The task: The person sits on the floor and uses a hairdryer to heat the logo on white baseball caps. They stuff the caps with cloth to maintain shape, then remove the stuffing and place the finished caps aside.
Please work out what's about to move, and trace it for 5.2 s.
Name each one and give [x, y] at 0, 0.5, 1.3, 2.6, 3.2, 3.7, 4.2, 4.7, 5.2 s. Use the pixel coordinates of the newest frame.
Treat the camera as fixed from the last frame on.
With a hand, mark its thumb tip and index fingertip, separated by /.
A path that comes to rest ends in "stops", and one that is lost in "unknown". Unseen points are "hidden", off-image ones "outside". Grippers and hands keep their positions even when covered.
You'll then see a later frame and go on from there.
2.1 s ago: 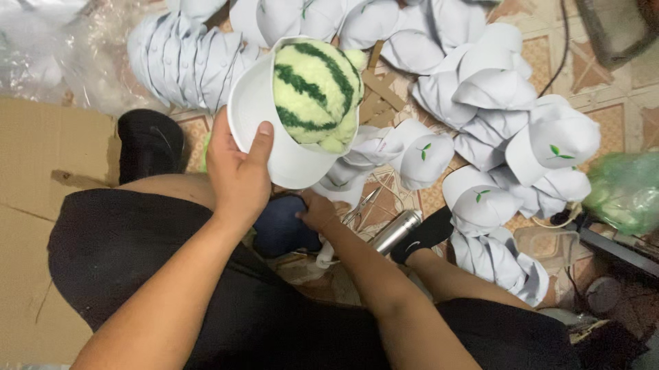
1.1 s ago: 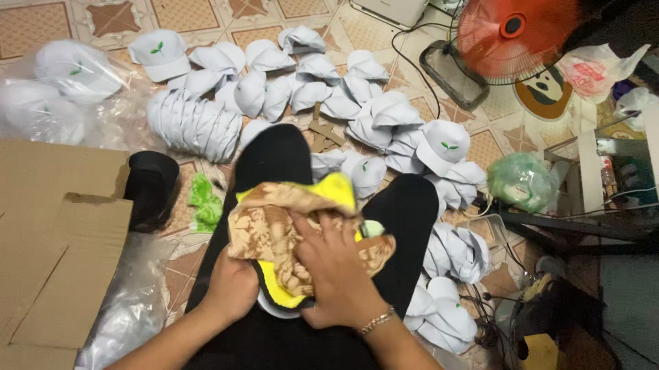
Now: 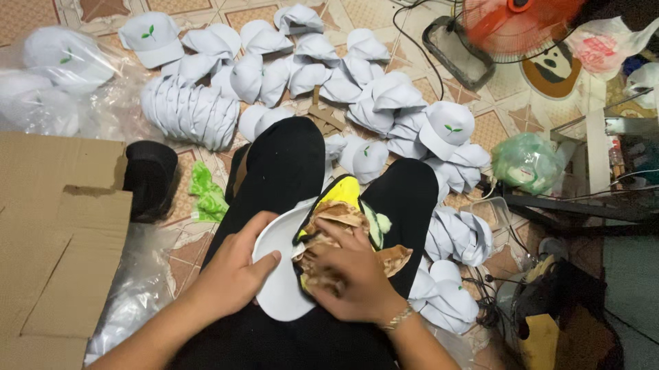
white baseball cap with green sprout logo: [288, 262] [285, 264] [290, 253] [285, 246] [291, 244] [312, 212] [321, 232] [299, 213] [310, 229]
green striped watermelon plush toy: [375, 226] [368, 228] [354, 215] [348, 223] [350, 220] hidden hidden hidden hidden
blue, yellow and brown patterned cloth: [335, 228] [328, 233] [318, 242] [306, 233] [311, 216] hidden hidden hidden hidden
left hand: [277, 257]/[281, 236] [294, 221]/[292, 214] [287, 234]/[292, 214] [284, 293]/[286, 296] [286, 249]/[292, 219] [347, 310]/[379, 255] [342, 311]/[370, 269] [311, 267]/[329, 228] [294, 273]/[309, 256]
right hand: [311, 285]/[311, 272] [305, 263]/[310, 229] [304, 265]/[315, 228] [304, 267]/[304, 272] [302, 257]/[295, 245] [301, 287]/[305, 286] [315, 287]/[315, 276] [288, 233]/[278, 231] [319, 260]/[332, 240]

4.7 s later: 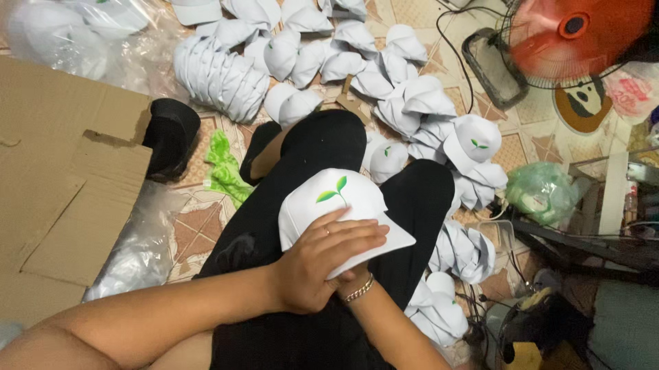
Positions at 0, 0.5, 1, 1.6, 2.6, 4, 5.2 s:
white baseball cap with green sprout logo: [338, 214] [352, 234] [370, 235] [386, 107] [355, 85] [394, 89] [393, 86]
white hairdryer-style handheld steamer: hidden hidden hidden [354, 210] [307, 236] [547, 109] [521, 106]
left hand: [354, 274]/[382, 238] [334, 276]/[356, 263] [346, 260]/[316, 221] [377, 124]/[388, 124] [345, 110]/[354, 106] [374, 114]/[386, 108] [378, 110]/[389, 101]
right hand: [316, 230]/[304, 225] [350, 265]/[371, 248] [421, 230]/[429, 200] [393, 163]/[425, 130] [307, 238]/[311, 247] [502, 152]/[491, 134] [482, 140]/[469, 134]

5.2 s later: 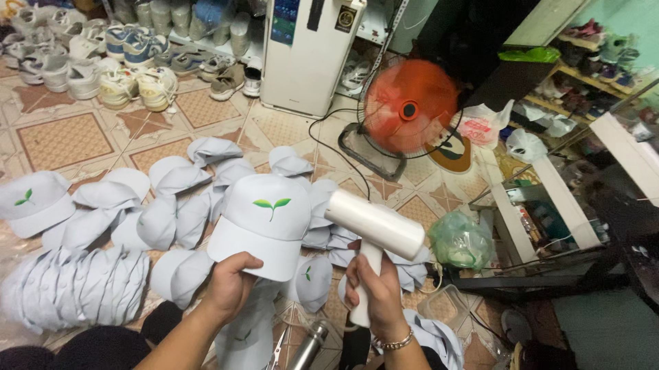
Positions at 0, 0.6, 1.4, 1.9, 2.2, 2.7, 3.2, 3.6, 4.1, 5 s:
white baseball cap with green sprout logo: [263, 224] [262, 228] [257, 226] [257, 226] [258, 228] [269, 239] [263, 244] [255, 238] [253, 227] [254, 229]
white hairdryer-style handheld steamer: [375, 226] [342, 229] [326, 246] [339, 237] [331, 244] [367, 225] [355, 234] [339, 244] [342, 238] [323, 252]
left hand: [255, 258]/[265, 237] [259, 270]/[271, 266] [253, 268]/[266, 263] [251, 271]/[264, 258] [251, 269]/[262, 267] [243, 283]/[258, 275] [241, 287]/[251, 283] [240, 280]/[257, 261] [239, 274]/[252, 255] [259, 285]/[262, 287]
right hand: [362, 256]/[351, 248] [330, 260]/[331, 261] [319, 272]/[320, 277] [325, 268]/[325, 268] [322, 274]/[325, 273] [358, 255]/[360, 250] [356, 263]/[360, 253] [341, 272]/[343, 263] [330, 270]/[332, 271] [317, 279]/[318, 276]

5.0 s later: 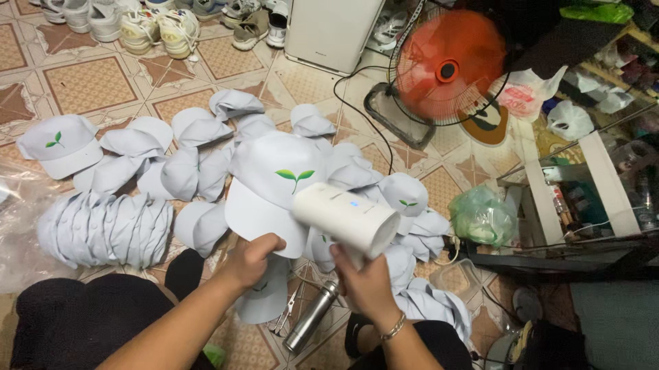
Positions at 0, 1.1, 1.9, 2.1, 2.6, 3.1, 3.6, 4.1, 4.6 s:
white baseball cap with green sprout logo: [274, 189] [267, 184] [270, 186] [270, 189] [271, 183] [292, 193] [295, 190] [296, 191] [288, 193]
white hairdryer-style handheld steamer: [346, 219] [347, 216] [347, 213] [349, 211] [337, 220] [361, 200] [349, 206] [365, 196] [364, 198]
left hand: [278, 245]/[280, 247] [262, 234]/[270, 229] [269, 238]/[271, 241] [262, 233]/[270, 239] [267, 240]/[271, 247] [279, 244]/[283, 210] [289, 251]/[293, 199] [283, 249]/[289, 198] [267, 253]/[284, 218]
right hand: [337, 246]/[339, 243] [338, 238]/[341, 236] [336, 242]/[338, 236] [337, 241]/[339, 241] [328, 246]/[333, 236] [351, 232]/[358, 225] [346, 231]/[349, 230] [352, 225]/[355, 228] [369, 222]/[365, 220]

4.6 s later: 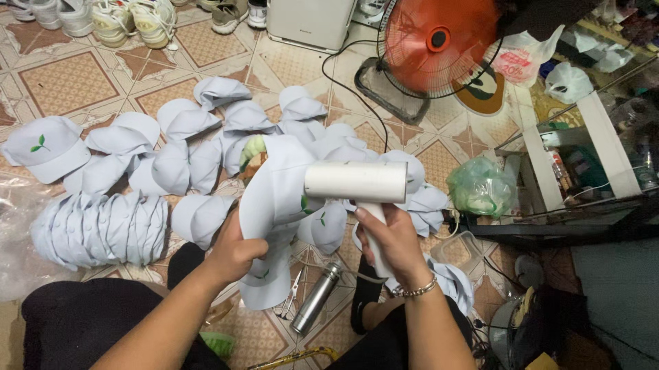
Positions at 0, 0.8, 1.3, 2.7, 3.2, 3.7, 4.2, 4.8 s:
white baseball cap with green sprout logo: [278, 183] [280, 183] [276, 184] [278, 200] [279, 209] [279, 200] [273, 195] [266, 194]
green striped watermelon plush toy: [252, 151] [259, 144] [253, 145] [249, 178] [254, 185] [250, 172] [255, 154] [249, 152]
blue, yellow and brown patterned cloth: [255, 163] [258, 160] [250, 160] [255, 184] [262, 191] [255, 179] [254, 166] hidden
white hairdryer-style handheld steamer: [356, 183] [367, 184] [364, 184] [335, 199] [333, 203] [353, 185] stops
left hand: [260, 245]/[277, 209] [250, 249]/[277, 219] [248, 242]/[271, 210] [262, 242]/[274, 209] [266, 250]/[278, 212] [261, 247]/[273, 220] [244, 252]/[270, 220] [234, 249]/[256, 209]
right hand: [362, 208]/[359, 205] [370, 213]/[364, 210] [367, 218]/[368, 217] [337, 232]/[339, 221] [341, 235]/[342, 222] [349, 216]/[349, 212] [362, 213]/[358, 209] [359, 218]/[358, 215]

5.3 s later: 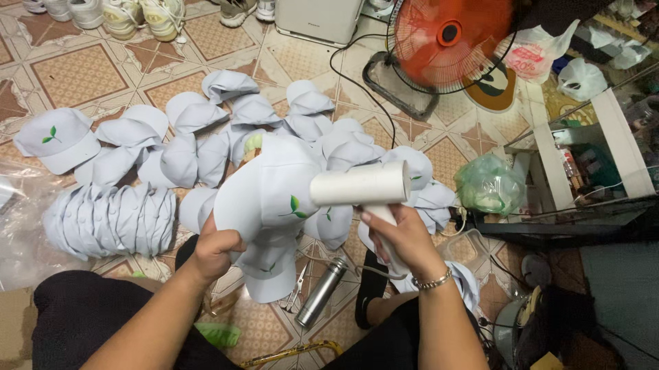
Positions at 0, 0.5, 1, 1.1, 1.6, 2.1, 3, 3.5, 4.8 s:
white baseball cap with green sprout logo: [268, 187] [270, 189] [286, 203] [282, 204] [284, 209] [285, 215] [271, 194] [270, 193] [264, 194]
green striped watermelon plush toy: [253, 145] [255, 149] [259, 180] [257, 180] [259, 183] [259, 181] [251, 158] [252, 152] [249, 151]
white hairdryer-style handheld steamer: [360, 185] [358, 189] [345, 192] [341, 196] [342, 195] [340, 195] [354, 177] stops
left hand: [233, 240]/[257, 203] [242, 239]/[263, 206] [270, 246]/[284, 209] [266, 249]/[286, 214] [270, 254]/[290, 214] [271, 254]/[290, 208] [247, 243]/[266, 212] [238, 248]/[259, 220] [235, 246]/[249, 237]
right hand: [364, 219]/[363, 215] [360, 220]/[361, 211] [346, 228]/[348, 215] [346, 230]/[348, 215] [348, 231]/[350, 220] [345, 223]/[349, 218] [356, 204]/[354, 206] [360, 208]/[359, 208] [359, 212]/[358, 211]

